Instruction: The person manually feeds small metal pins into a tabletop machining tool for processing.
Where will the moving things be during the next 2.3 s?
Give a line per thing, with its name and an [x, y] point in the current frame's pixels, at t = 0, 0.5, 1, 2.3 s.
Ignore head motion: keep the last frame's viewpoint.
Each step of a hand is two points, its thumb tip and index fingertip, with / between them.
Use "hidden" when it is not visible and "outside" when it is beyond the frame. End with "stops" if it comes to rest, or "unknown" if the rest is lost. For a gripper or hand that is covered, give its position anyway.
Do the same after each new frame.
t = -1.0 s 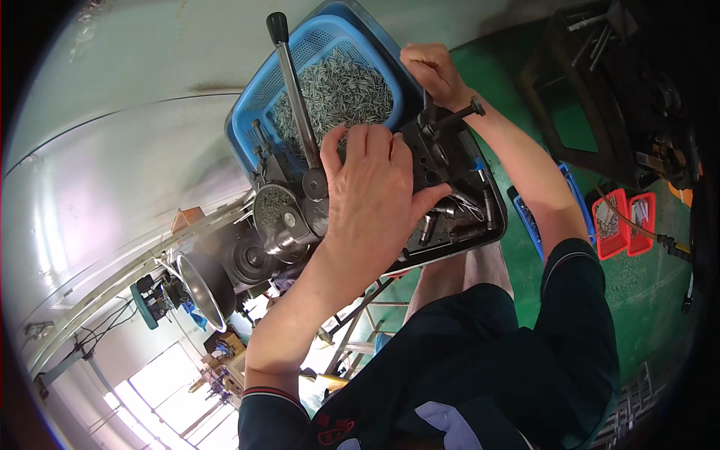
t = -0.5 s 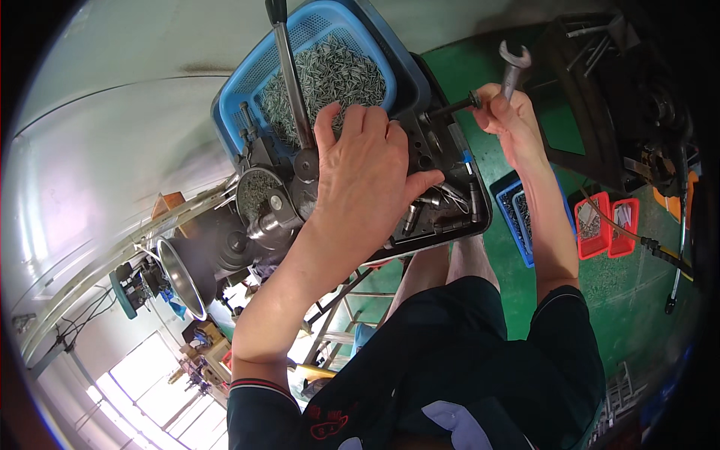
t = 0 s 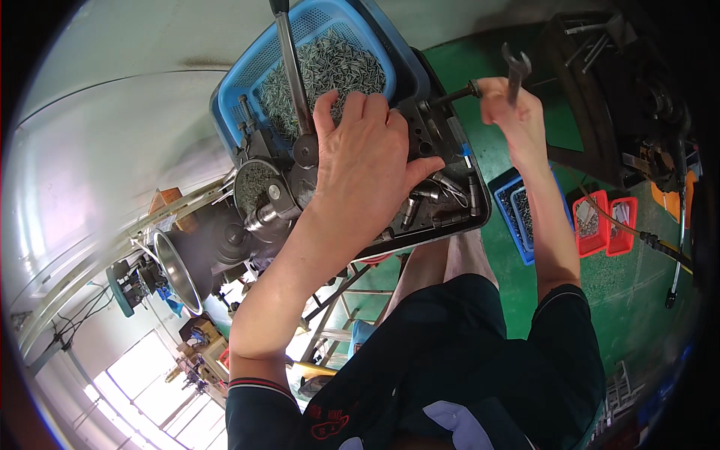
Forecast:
steel open-end wrench: [515, 77] [447, 101] [427, 89] [431, 86]
right hand: [491, 94]/[476, 100] [454, 86]/[459, 97] [427, 79]/[444, 75] [435, 76]/[447, 85]

